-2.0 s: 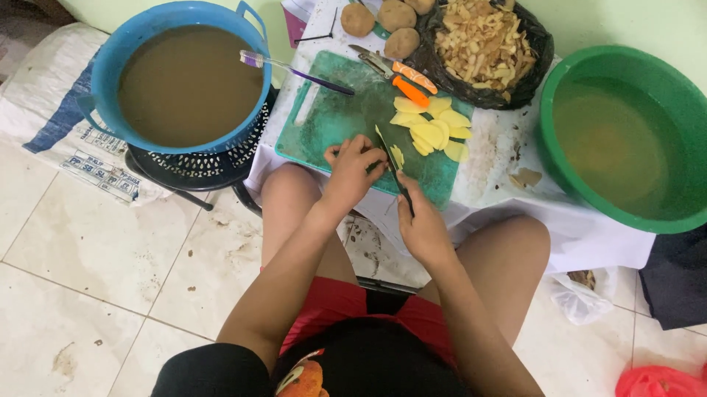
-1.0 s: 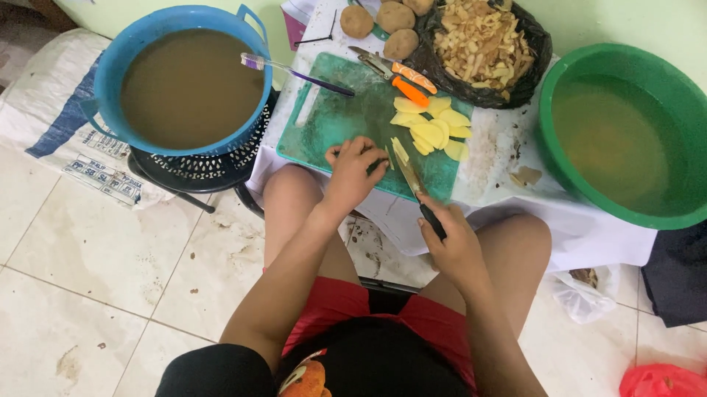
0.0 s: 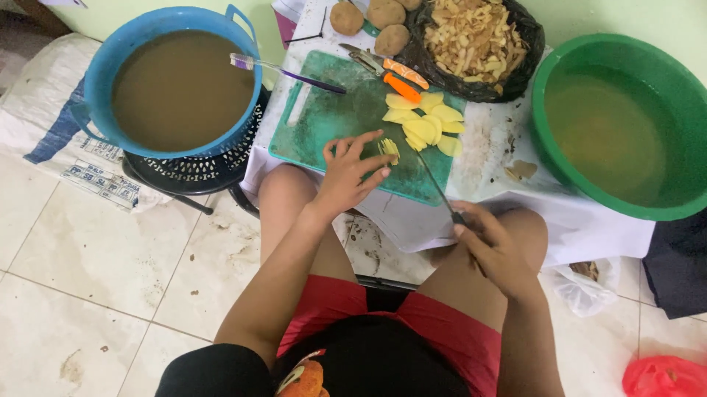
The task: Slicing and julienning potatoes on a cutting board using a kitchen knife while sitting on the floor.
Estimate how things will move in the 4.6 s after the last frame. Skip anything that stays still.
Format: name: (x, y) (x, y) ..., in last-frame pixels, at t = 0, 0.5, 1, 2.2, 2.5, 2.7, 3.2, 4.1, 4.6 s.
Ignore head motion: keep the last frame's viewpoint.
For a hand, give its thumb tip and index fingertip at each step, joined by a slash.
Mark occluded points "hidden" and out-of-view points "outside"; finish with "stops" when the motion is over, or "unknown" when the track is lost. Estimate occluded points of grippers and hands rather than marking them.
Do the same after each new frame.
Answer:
black-handled kitchen knife: (445, 201) (418, 195) (440, 200) (637, 166) (607, 171) (610, 169) (629, 192) (485, 170) (430, 186)
small bunch of potato strips: (389, 150) (386, 149) (385, 154) (651, 110) (584, 141) (581, 144) hidden hidden hidden
potato slice cut into strips: hidden hidden hidden hidden hidden hidden hidden (415, 125) (377, 102)
left hand: (390, 170)/(397, 159) (397, 182)/(393, 160) (388, 170)/(375, 156) (379, 168)/(369, 136) (381, 167)/(368, 138) (379, 167)/(368, 138) (379, 167)/(369, 139) (425, 143)/(420, 118) (375, 105)/(373, 103)
right hand: (459, 227)/(454, 203) (435, 205)/(427, 191) (462, 205)/(449, 195) (617, 206)/(642, 180) (607, 205)/(616, 182) (609, 200)/(617, 177) (646, 208)/(638, 197) (487, 202)/(493, 191) (439, 212)/(435, 195)

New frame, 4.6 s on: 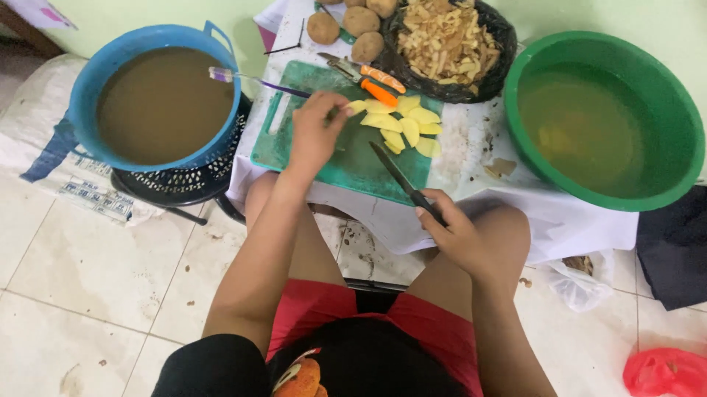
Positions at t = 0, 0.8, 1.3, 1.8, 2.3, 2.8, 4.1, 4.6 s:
black-handled kitchen knife: (408, 186) (395, 179) (387, 177) (374, 170) (370, 168) (382, 189) (381, 191) (374, 178)
potato slice cut into strips: (353, 108) (361, 159) (359, 163) (361, 159) stops
left hand: (352, 111)/(350, 109) (357, 172)/(355, 164) (367, 169)/(361, 156) (365, 162)/(361, 158) (365, 161)/(359, 160) (365, 163)/(360, 160) (362, 159)/(357, 162) (361, 156)/(358, 160)
right hand: (417, 212)/(413, 195) (407, 200)/(408, 191) (396, 203)/(398, 188) (384, 194)/(381, 169) (380, 196)/(376, 172) (393, 219)/(389, 195) (392, 218)/(388, 193) (381, 199)/(377, 176)

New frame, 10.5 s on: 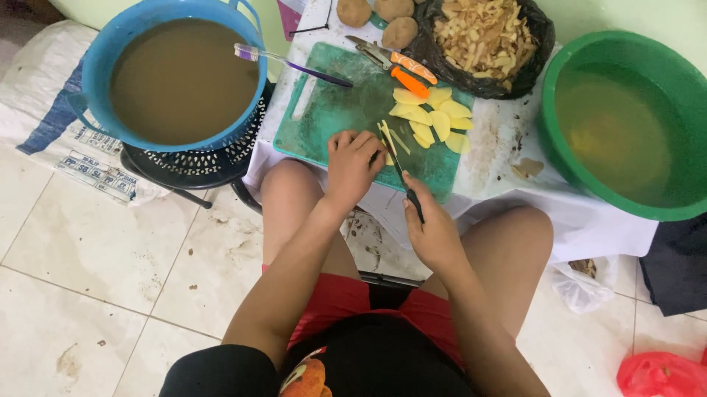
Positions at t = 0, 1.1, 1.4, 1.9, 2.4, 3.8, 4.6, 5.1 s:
black-handled kitchen knife: (404, 179) (411, 179) (431, 184) (435, 185) (413, 186) (415, 183) (433, 174) (420, 172)
left hand: (385, 148)/(383, 153) (386, 149)/(383, 153) (394, 152)/(384, 155) (390, 140)/(383, 144) (393, 166)/(383, 154) (385, 152)/(386, 152) (388, 151)/(388, 149) (391, 154)/(394, 148)
right hand: (409, 201)/(405, 175) (416, 200)/(415, 174) (435, 208)/(433, 179) (438, 215)/(437, 184) (418, 210)/(416, 184) (425, 207)/(417, 184) (441, 192)/(436, 165) (429, 192)/(424, 170)

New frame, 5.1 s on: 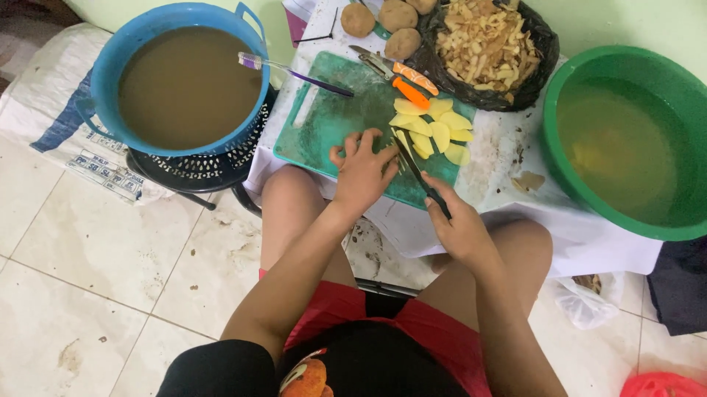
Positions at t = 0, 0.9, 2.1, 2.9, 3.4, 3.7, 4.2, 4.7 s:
black-handled kitchen knife: (421, 179) (427, 189) (424, 195) (429, 191) (445, 184) (461, 186) (447, 196) (441, 202)
potato slice cut into strips: (399, 152) (400, 154) (394, 161) (402, 152) (412, 156) (417, 163) (405, 159) (400, 157)
left hand: (393, 160)/(396, 154) (394, 158)/(393, 153) (391, 167)/(390, 162) (412, 141)/(399, 142) (418, 139)/(405, 145) (423, 150)/(414, 154) (400, 132)/(393, 120) (392, 162)/(388, 148)
right hand: (429, 198)/(425, 176) (435, 209)/(427, 183) (428, 228)/(419, 202) (434, 221)/(428, 194) (443, 216)/(441, 191) (453, 219)/(457, 191) (449, 225)/(449, 201) (456, 226)/(448, 206)

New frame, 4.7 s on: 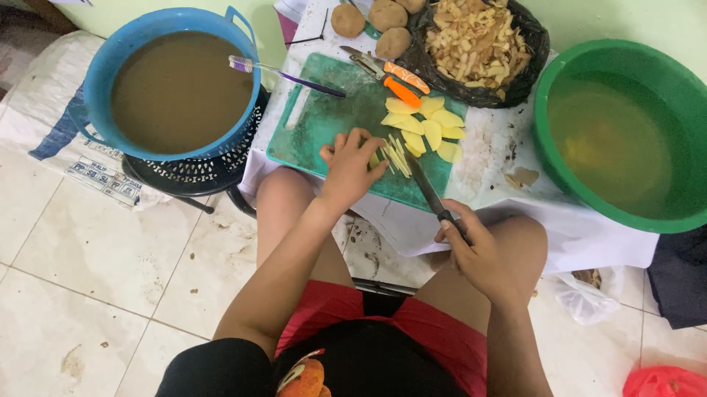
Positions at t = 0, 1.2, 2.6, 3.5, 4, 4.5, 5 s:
black-handled kitchen knife: (434, 201) (434, 195) (443, 196) (424, 184) (429, 189) (421, 179) (425, 188)
left hand: (386, 161)/(382, 148) (390, 166)/(394, 159) (391, 164)/(392, 159) (395, 161)/(394, 164) (393, 161)/(389, 167) (399, 170)/(396, 172) (400, 168)/(399, 165)
right hand: (449, 224)/(441, 204) (441, 218)/(436, 196) (449, 214)/(444, 191) (434, 201)/(425, 180) (439, 211)/(432, 191) (431, 198)/(424, 177) (434, 210)/(429, 189)

